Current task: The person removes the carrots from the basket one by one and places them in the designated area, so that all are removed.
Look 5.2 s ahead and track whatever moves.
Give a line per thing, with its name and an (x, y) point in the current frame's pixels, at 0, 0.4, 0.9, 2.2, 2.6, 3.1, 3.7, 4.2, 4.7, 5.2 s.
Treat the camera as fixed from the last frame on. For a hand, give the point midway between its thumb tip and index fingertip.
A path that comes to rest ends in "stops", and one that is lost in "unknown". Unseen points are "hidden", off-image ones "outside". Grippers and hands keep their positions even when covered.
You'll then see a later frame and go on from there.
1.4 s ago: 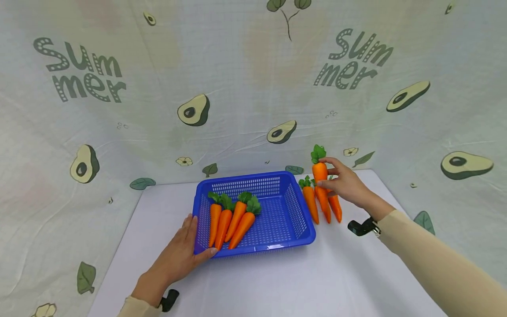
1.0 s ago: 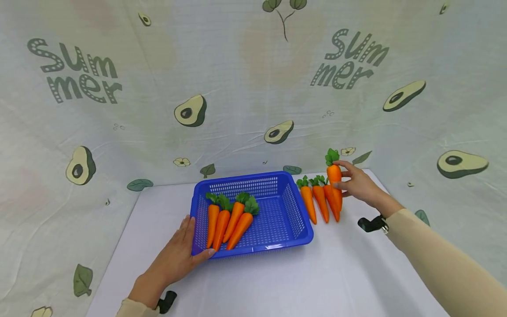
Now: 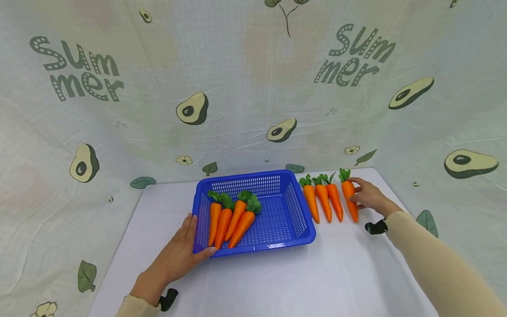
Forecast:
right hand: (352, 191) (351, 192) (350, 192) (351, 192) (352, 192) (341, 177) (283, 184) (259, 216) (254, 218) (248, 216)

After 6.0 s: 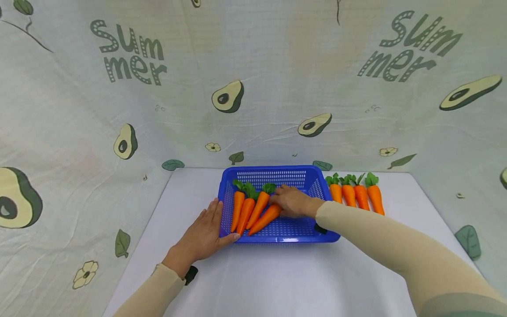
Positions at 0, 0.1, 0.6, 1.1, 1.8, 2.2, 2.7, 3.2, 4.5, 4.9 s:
orange toy carrot with green leaves: (268, 216) (270, 214) (281, 205) (286, 200) (295, 189) (298, 183) (305, 182) (311, 182) (361, 196) (367, 212)
right hand: (276, 211) (278, 210) (287, 203) (292, 200) (301, 189) (303, 183) (308, 182) (313, 177) (365, 186) (369, 203)

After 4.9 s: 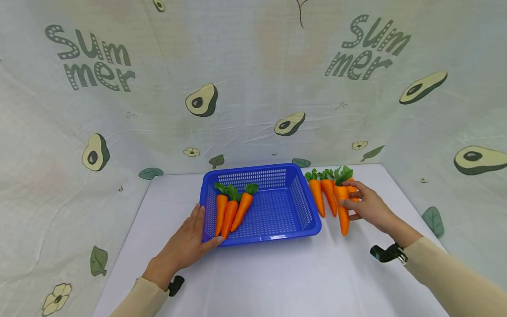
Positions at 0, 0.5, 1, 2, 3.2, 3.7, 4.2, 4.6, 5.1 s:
orange toy carrot with green leaves: (342, 203) (338, 228) (336, 231) (335, 230) (326, 232) stops
orange toy carrot with green leaves: (243, 207) (243, 207) (243, 207) (243, 207) (243, 207) (243, 207) (239, 206) (244, 208) (255, 206)
right hand: (344, 195) (338, 220) (335, 225) (337, 222) (280, 188) (254, 199) (248, 202) (242, 204) (249, 199)

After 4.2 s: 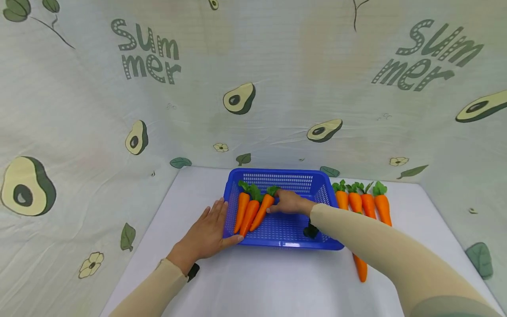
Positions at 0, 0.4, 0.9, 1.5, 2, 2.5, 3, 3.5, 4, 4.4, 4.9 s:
orange toy carrot with green leaves: (264, 208) (268, 210) (279, 210) (288, 192) (310, 189) (335, 190) (364, 197) (386, 212) (396, 232) (391, 247) (391, 252)
right hand: (272, 205) (266, 206) (273, 201) (287, 184) (310, 180) (335, 180) (364, 186) (385, 201) (389, 223) (383, 237) (382, 242)

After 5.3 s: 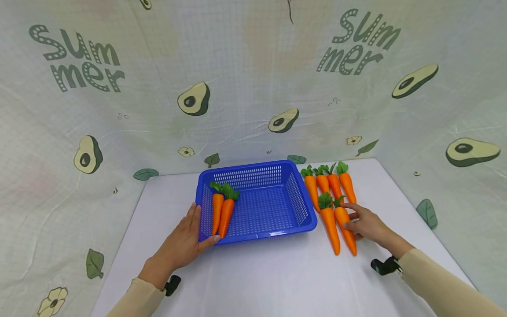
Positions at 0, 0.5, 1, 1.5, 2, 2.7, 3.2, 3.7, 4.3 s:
orange toy carrot with green leaves: (345, 225) (345, 225) (344, 225) (334, 231) stops
right hand: (346, 218) (347, 219) (347, 217) (347, 202) (312, 173) (239, 196) (228, 206) stops

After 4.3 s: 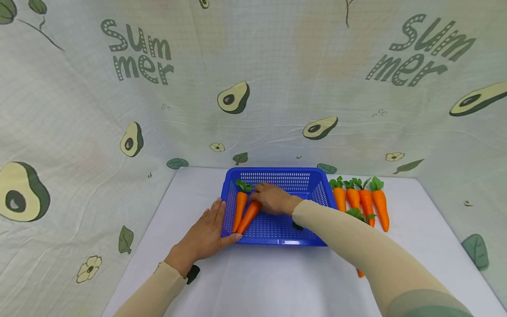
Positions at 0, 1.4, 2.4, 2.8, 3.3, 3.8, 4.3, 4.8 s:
orange toy carrot with green leaves: (251, 212) (281, 190) (291, 188) (300, 186) (305, 190) (311, 192) (335, 192) (369, 198)
right hand: (255, 206) (288, 190) (297, 189) (304, 189) (305, 186) (315, 184) (339, 179) (374, 185)

